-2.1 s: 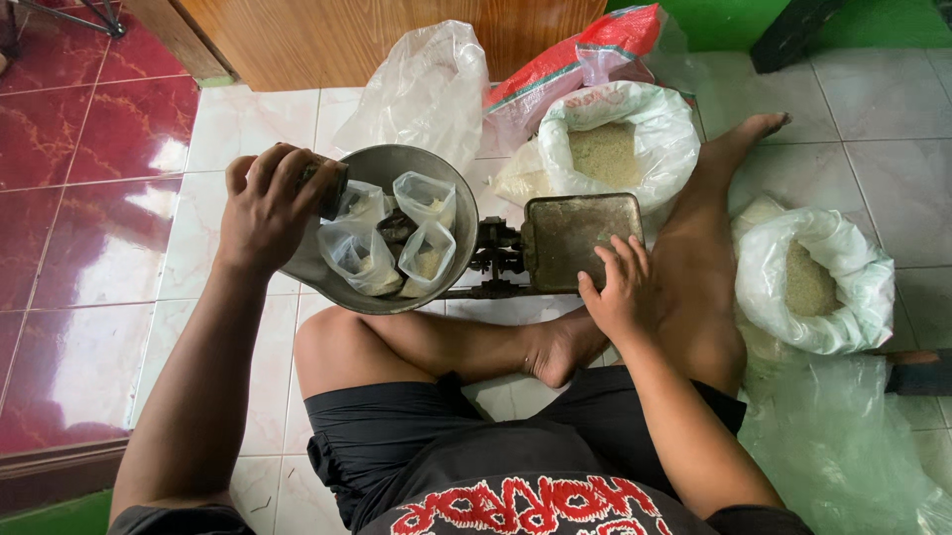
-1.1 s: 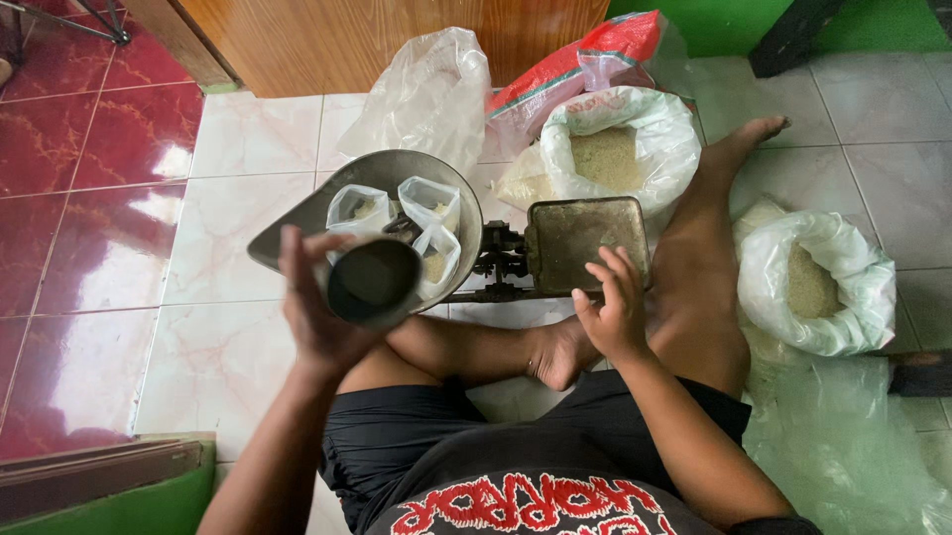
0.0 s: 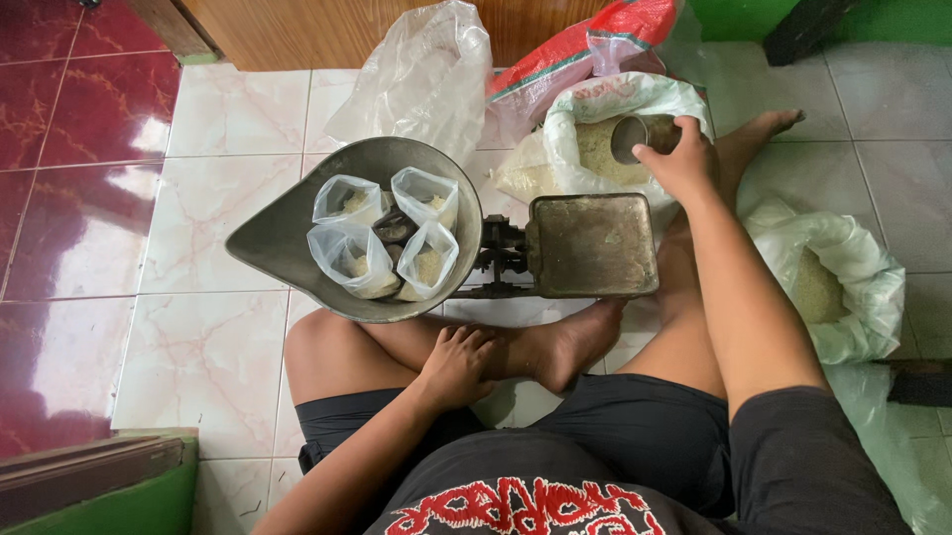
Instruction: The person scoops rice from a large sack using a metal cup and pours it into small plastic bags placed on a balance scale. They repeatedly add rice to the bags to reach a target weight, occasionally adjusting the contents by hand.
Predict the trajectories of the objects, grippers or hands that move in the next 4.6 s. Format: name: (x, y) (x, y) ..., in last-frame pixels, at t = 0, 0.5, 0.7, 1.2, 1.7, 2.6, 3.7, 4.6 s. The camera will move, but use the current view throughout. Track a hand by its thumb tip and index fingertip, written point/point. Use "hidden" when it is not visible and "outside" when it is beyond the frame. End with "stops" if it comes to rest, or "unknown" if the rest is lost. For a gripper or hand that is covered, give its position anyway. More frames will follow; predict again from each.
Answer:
small metal cup: (643, 138) (610, 158) (626, 154) (621, 149) (627, 142) (660, 155) (448, 318) (294, 245)
left hand: (493, 388)/(493, 346) (494, 384)/(493, 349) (493, 384)/(491, 350) (493, 385)/(491, 351) (494, 385)/(491, 350) (491, 382)/(492, 346) (476, 370)/(416, 276) (277, 262)/(274, 214)
right hand: (636, 147)/(679, 120) (598, 166)/(632, 140) (612, 158)/(653, 130) (608, 152)/(645, 127) (629, 135)/(651, 132) (693, 150)/(687, 155) (567, 302)/(573, 256) (584, 266)/(605, 244)

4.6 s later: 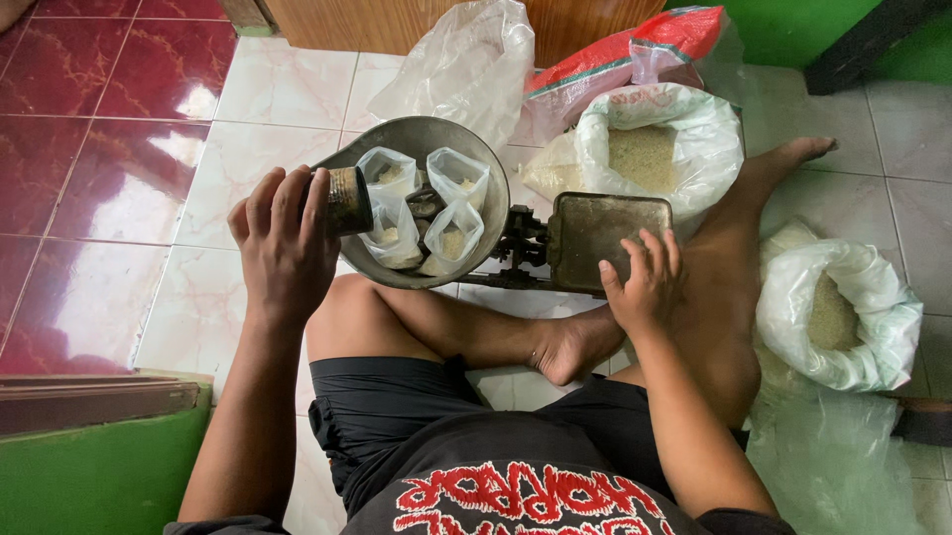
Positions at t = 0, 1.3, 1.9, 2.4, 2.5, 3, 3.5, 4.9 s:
small metal cup: (336, 202) (339, 205) (339, 205) (341, 203) (341, 203) (344, 202) (356, 205) (530, 354)
left hand: (318, 217)/(324, 169) (316, 211)/(342, 179) (315, 209)/(342, 177) (314, 210)/(348, 177) (314, 209)/(347, 176) (321, 202)/(352, 175) (351, 205)/(375, 179) (527, 389)/(522, 311)
right hand: (602, 263)/(625, 245) (603, 261)/(623, 245) (602, 261)/(622, 245) (602, 261)/(622, 246) (602, 261)/(621, 245) (603, 261)/(622, 245) (604, 260)/(622, 245) (578, 354)/(541, 316)

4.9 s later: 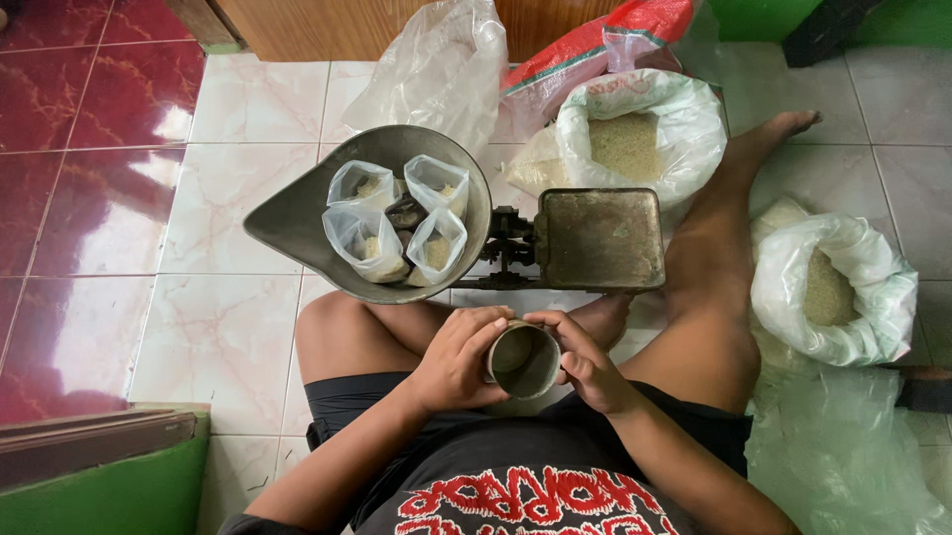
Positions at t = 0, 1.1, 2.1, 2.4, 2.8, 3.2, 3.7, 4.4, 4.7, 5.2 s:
small metal cup: (522, 360) (626, 148) (642, 138) (640, 139) (619, 145) (609, 157) (623, 148) (617, 165) (618, 156) (659, 121)
left hand: (521, 396)/(508, 318) (489, 362)/(486, 327) (491, 361)/(491, 320) stops
right hand: (570, 355)/(532, 318) (618, 150)/(648, 134) (628, 143)/(658, 124) (625, 146)/(652, 128) (609, 158)/(628, 130) (594, 169)/(611, 150) (615, 162)/(636, 134) (610, 165)/(622, 158) (616, 158)/(636, 143) (644, 141)/(670, 111)

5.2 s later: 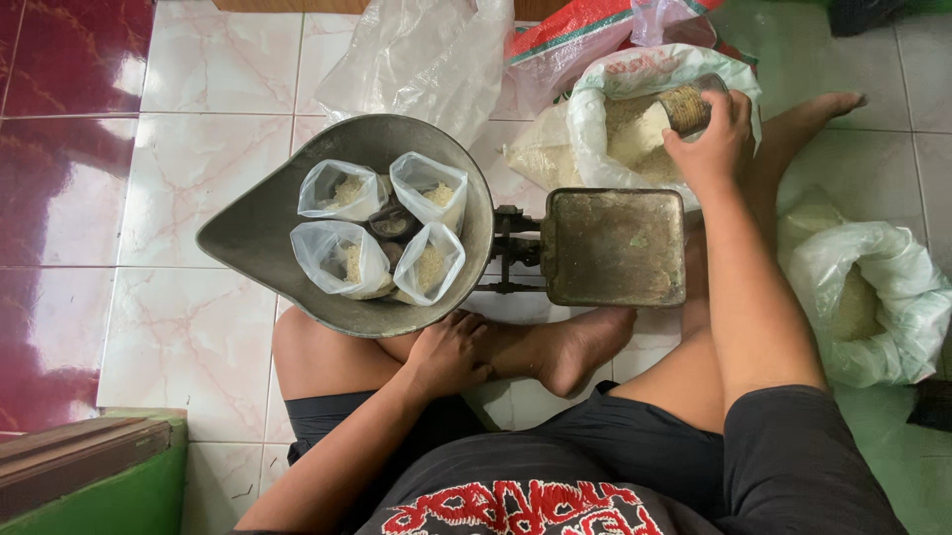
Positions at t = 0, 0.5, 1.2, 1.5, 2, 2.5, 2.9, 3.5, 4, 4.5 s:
small metal cup: (689, 108) (714, 96) (730, 152) (661, 239) (528, 381) (262, 233) (355, 239) (381, 273) (382, 282) (390, 285)
left hand: (489, 368)/(486, 329) (489, 369)/(487, 326) (488, 369)/(484, 331) (494, 373)/(487, 331) (538, 429)/(520, 333) (298, 259)/(193, 215) (357, 262)/(329, 206) (382, 282)/(413, 252) (374, 284)/(413, 250) (391, 285)/(422, 256)
right hand: (670, 131)/(704, 98) (691, 117)/(731, 89) (778, 149)/(739, 158) (711, 231)/(683, 219) (559, 366)/(537, 331) (630, 277)/(646, 255) (614, 270)/(636, 250) stops

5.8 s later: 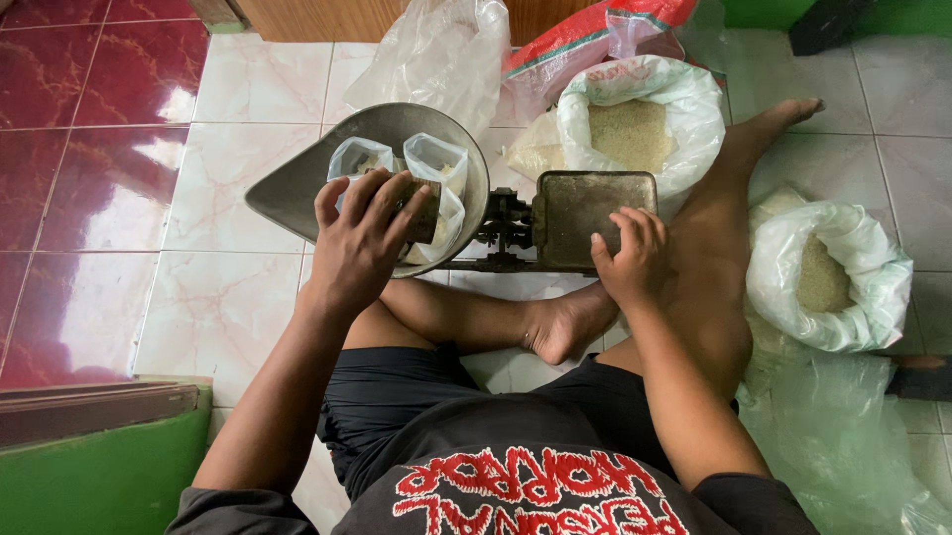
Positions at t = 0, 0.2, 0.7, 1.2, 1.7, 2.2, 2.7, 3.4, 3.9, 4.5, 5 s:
small metal cup: (405, 208) (406, 210) (403, 210) (400, 208) (313, 173) (313, 200) stops
left hand: (402, 210)/(428, 185) (409, 212)/(430, 187) (407, 211)/(427, 181) (398, 210)/(423, 182) (347, 212)/(269, 143) (299, 214)/(304, 170) (301, 210)/(319, 172) (306, 201)/(317, 170) stops

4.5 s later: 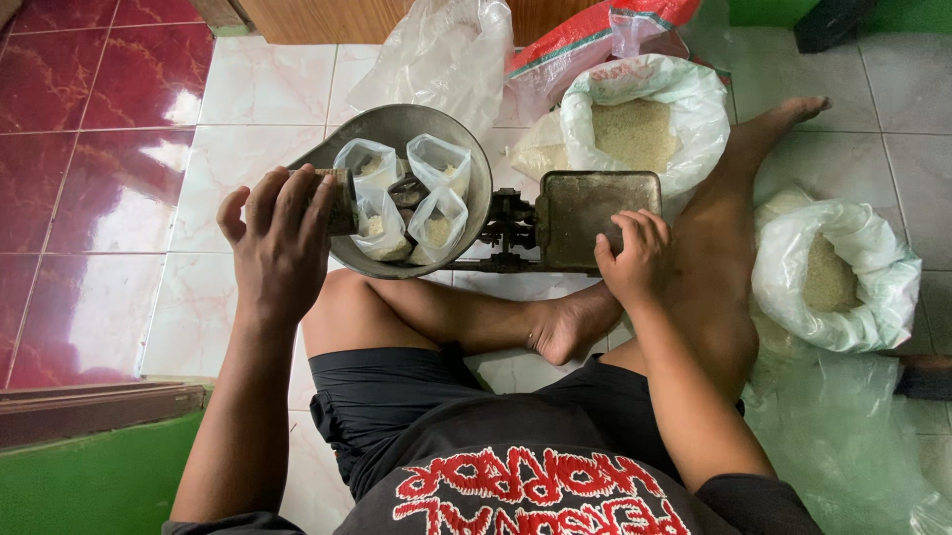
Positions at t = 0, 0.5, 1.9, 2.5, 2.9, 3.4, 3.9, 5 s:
small metal cup: (323, 202) (323, 202) (325, 202) (327, 202) (327, 203) (272, 168) (318, 132) (335, 144)
left hand: (310, 207)/(328, 176) (310, 206)/(326, 172) (312, 209)/(327, 172) (312, 211)/(324, 172) (313, 209)/(324, 173) (315, 199)/(229, 140) (297, 157)/(303, 101) (331, 148)/(343, 120)

